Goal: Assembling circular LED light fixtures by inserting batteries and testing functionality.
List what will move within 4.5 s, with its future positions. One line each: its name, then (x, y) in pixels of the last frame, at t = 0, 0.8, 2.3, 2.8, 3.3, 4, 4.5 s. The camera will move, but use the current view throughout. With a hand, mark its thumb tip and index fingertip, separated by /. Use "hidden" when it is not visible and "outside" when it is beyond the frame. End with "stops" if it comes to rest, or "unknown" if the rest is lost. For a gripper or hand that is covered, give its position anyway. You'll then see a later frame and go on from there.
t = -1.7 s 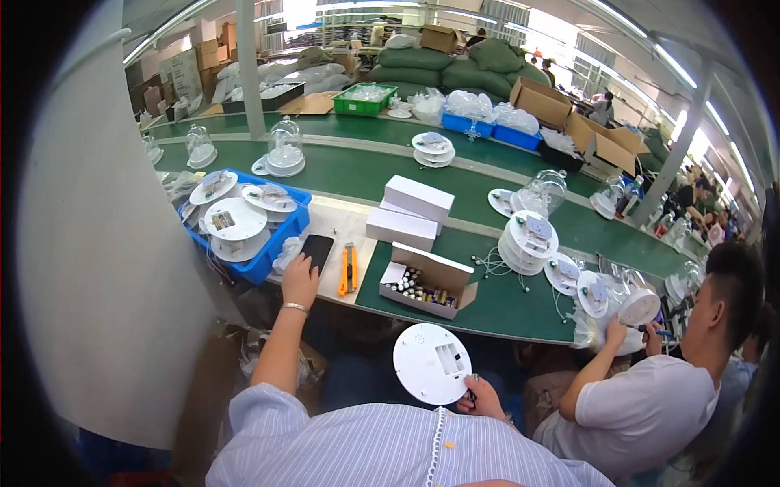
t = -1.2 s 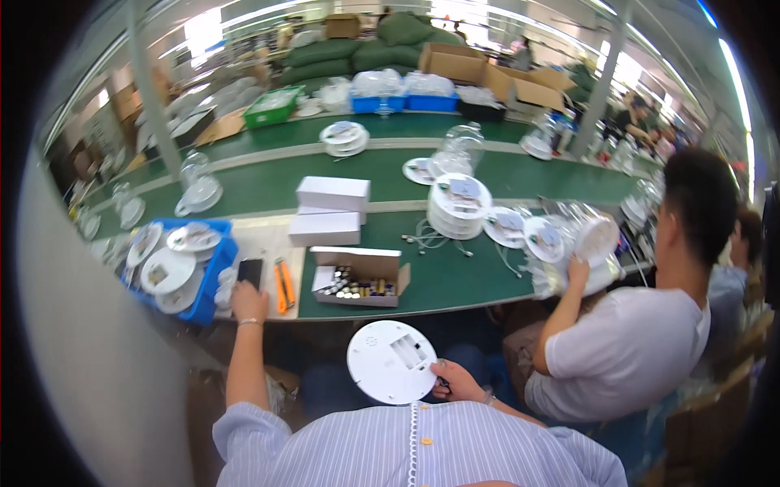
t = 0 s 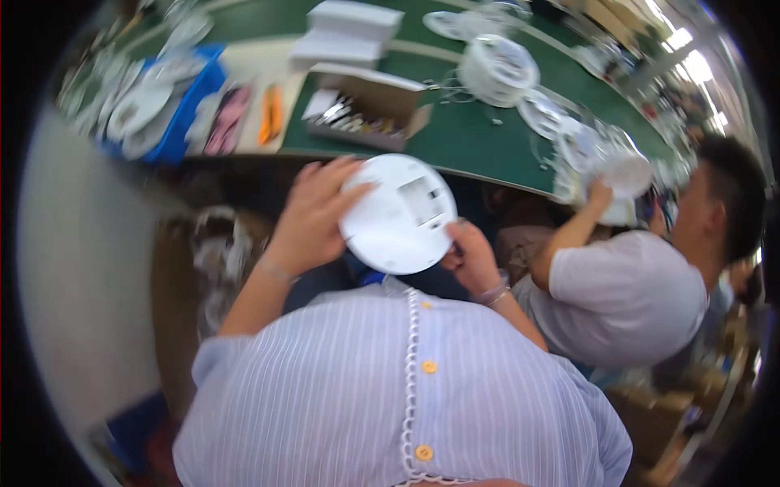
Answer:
white round LED light base: (397, 213) (381, 199) (395, 200) (401, 221) (397, 227) (392, 227) (393, 213)
gold and blue AA battery: hidden (479, 199) (474, 198) (447, 214) (435, 233) (422, 242) (430, 215)
left hand: (345, 215)/(371, 187) (359, 207)/(364, 208) (373, 199)/(371, 189) (392, 219)/(386, 204) (380, 218)/(381, 206) (382, 219)/(384, 208) (374, 197)/(377, 187)
right hand: (452, 226)/(451, 236) (493, 179)/(475, 208) (466, 210)/(470, 187) (440, 222)/(441, 210) (435, 220)/(439, 211) (426, 234)/(428, 213) (475, 191)/(473, 178)

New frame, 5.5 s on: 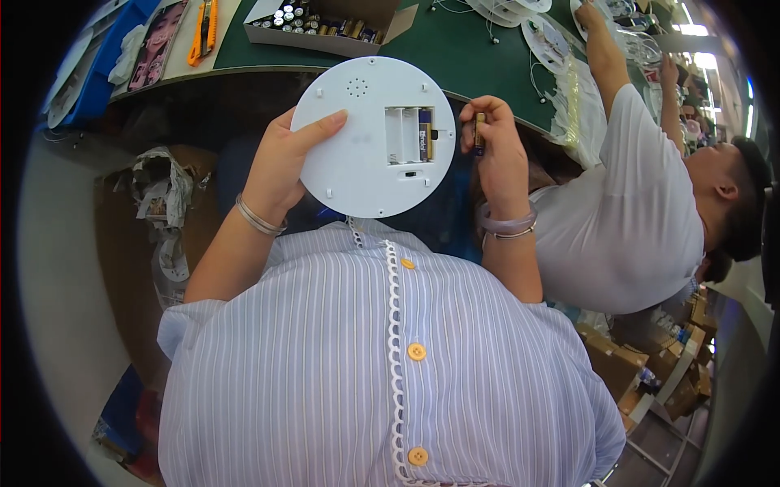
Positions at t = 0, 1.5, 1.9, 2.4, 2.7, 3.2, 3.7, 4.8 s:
white round LED light base: (373, 136) (374, 130) (360, 129) (312, 131) (299, 131) (310, 116) (333, 127) (343, 151)
gold and blue AA battery: (425, 135) (422, 111) (411, 109) (348, 107) (334, 102) (348, 87) hidden (390, 155)
gold and blue AA battery: (480, 133) (410, 117) (396, 111) (338, 113) (323, 110) (336, 93) hidden (379, 156)
gold and blue AA battery: hidden hidden hidden hidden (325, 26) (359, 72) (359, 99) (365, 155)
left hand: (342, 117)/(346, 103) (346, 123)/(347, 109) (330, 133)/(334, 120) (283, 133)/(276, 118) (270, 134)/(267, 120) (278, 120)/(276, 105) (310, 126)/(302, 109) (320, 137)/(308, 110)
right hand: (474, 127)/(472, 97) (420, 130)/(460, 89) (397, 129)/(415, 93) (342, 13)/(345, 9) (327, 23)/(335, 14) (384, 66)/(376, 63) (367, 118)/(364, 95) (365, 135)/(372, 100)

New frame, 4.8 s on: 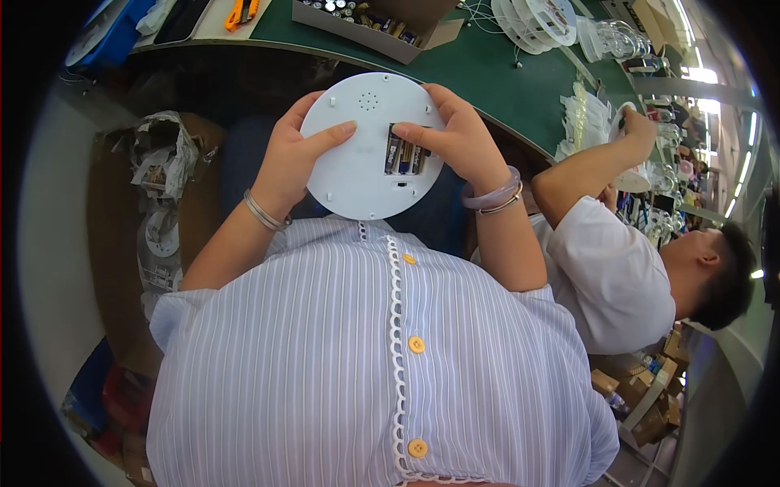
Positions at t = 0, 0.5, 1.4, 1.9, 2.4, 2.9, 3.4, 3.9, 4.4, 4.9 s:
white round LED light base: (372, 145) (351, 126) (348, 127) (207, 71) (100, 225) (183, 343) (362, 141) (457, 94) (484, 86) (479, 72)
gold and blue AA battery: (417, 156) (397, 120) (395, 92) hidden hidden hidden hidden hidden hidden hidden
gold and blue AA battery: (406, 156) (384, 121) (371, 99) hidden hidden hidden hidden hidden hidden hidden
gold and blue AA battery: (392, 152) (370, 122) (350, 106) hidden hidden hidden hidden hidden hidden hidden
gold and blue AA battery: hidden hidden hidden (392, 210) (436, 200) (444, 213) (450, 181) (453, 163) (454, 151) (434, 133)
left hand: (354, 126)/(342, 98) (327, 107)/(323, 91) (287, 100)/(324, 96) (165, 104)/(226, 49) (80, 146)/(152, 71) (77, 318)/(60, 204) (311, 102)/(348, 107) (366, 97)/(429, 151) (405, 159)/(414, 166) (390, 153)/(398, 155)
right hand: (398, 133)/(406, 101) (389, 54)/(402, 26) (398, 136)/(385, 91) (369, 236)/(350, 232) (408, 215)/(391, 208) (417, 235)/(395, 225) (476, 130)/(486, 90) (481, 152)/(479, 141) (466, 122)/(460, 118) (431, 113)/(418, 98)

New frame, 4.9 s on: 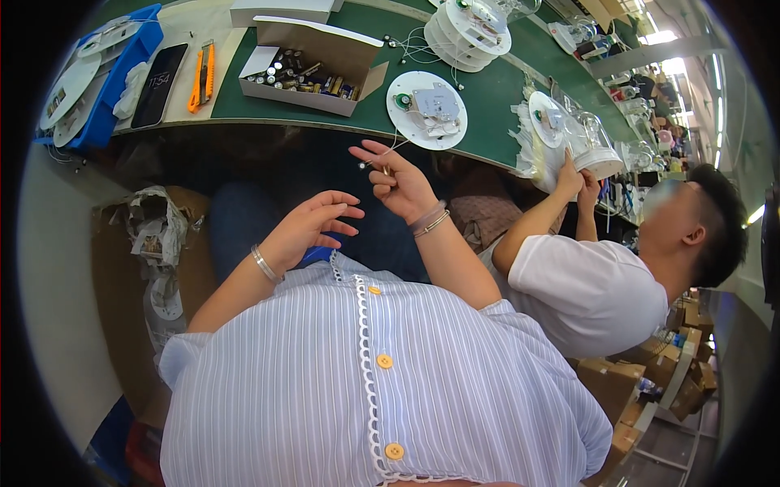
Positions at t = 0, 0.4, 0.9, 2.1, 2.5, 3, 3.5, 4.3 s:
white round LED light base: hidden hidden hidden (209, 343) (215, 343) (123, 274) (310, 181) (329, 182)
gold and blue AA battery: (388, 173) hidden hidden hidden hidden hidden (390, 185) (415, 162)
left hand: (345, 202)/(356, 201) (334, 206)/(346, 207) (267, 159)/(275, 151) (204, 352)/(192, 368) (214, 354)/(215, 361) (111, 293)/(102, 285) (269, 191)/(263, 162) (308, 192)/(304, 167)
right hand: (381, 155)/(367, 144) (428, 177)/(423, 170) (424, 143)/(414, 145) (384, 202)/(380, 202) (357, 210)/(358, 210) (349, 216)/(350, 211) (367, 181)/(362, 173) (405, 176)/(409, 148)

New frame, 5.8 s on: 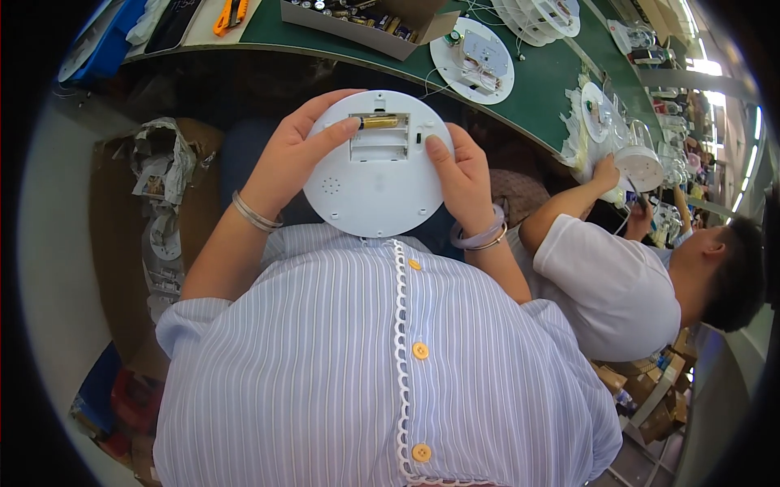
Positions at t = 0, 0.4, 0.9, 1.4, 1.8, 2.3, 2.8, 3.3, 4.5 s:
white round LED light base: (378, 163) (367, 164) (350, 142) (337, 139) (354, 139) (357, 157) (352, 159) (328, 141) (336, 142)
gold and blue AA battery: (377, 122) (372, 125) (338, 103) (317, 99) (334, 97) (348, 112) (347, 116) (312, 102) (324, 101)
gold and blue AA battery: hidden hidden hidden (395, 18) (390, 81) (363, 120) (349, 131) (317, 116) (317, 120)
gold and blue AA battery: hidden hidden hidden hidden hidden hidden hidden outside (323, 137)
left hand: (358, 128)/(364, 94) (351, 125)/(349, 115) (309, 102)/(316, 91) (287, 107)/(306, 95) (304, 99)/(324, 90) (324, 110)/(337, 100) (320, 117)/(333, 105) (285, 107)/(296, 96) (298, 106)/(309, 93)
right hand: (430, 142)/(421, 132) (413, 149)/(412, 144) (393, 19)/(385, 9) (403, 20)/(394, 5) (386, 98)/(384, 73) (374, 128)/(379, 95) (366, 126)/(382, 99) outside (334, 146)/(319, 124)

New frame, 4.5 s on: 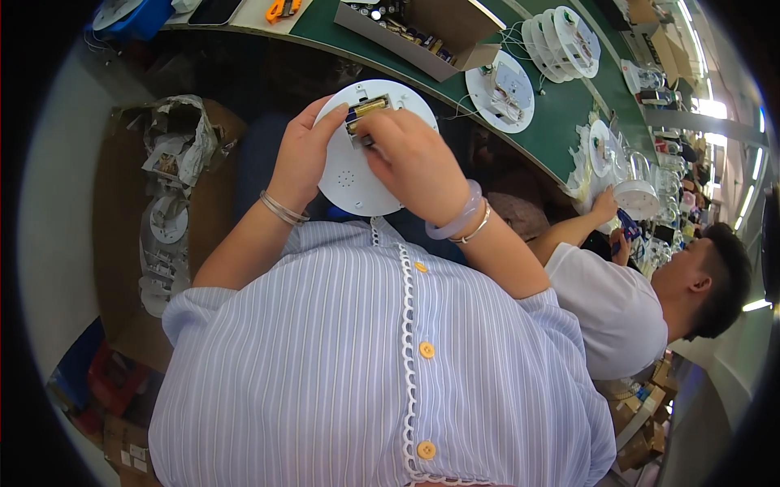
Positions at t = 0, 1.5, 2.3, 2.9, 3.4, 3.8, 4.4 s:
white round LED light base: (372, 149) (353, 135) (168, 40) (216, 8) (249, 68) (133, 92) hidden
gold and blue AA battery: (367, 107) (326, 96) hidden hidden hidden hidden hidden
gold and blue AA battery: (357, 124) (334, 107) hidden hidden hidden hidden hidden
gold and blue AA battery: (364, 141) (346, 119) hidden hidden hidden hidden hidden
left hand: (343, 107)/(352, 97) (334, 126)/(323, 93) (158, 54)/outside (133, 86)/outside (170, 86)/outside (126, 41)/outside unknown
right hand: (373, 152)/(364, 128) (427, 20)/(421, 16) (384, 201)/(372, 210) (403, 230)/(383, 243) (381, 233)/(381, 234) (383, 212)/(360, 200) (318, 253)/(302, 228)

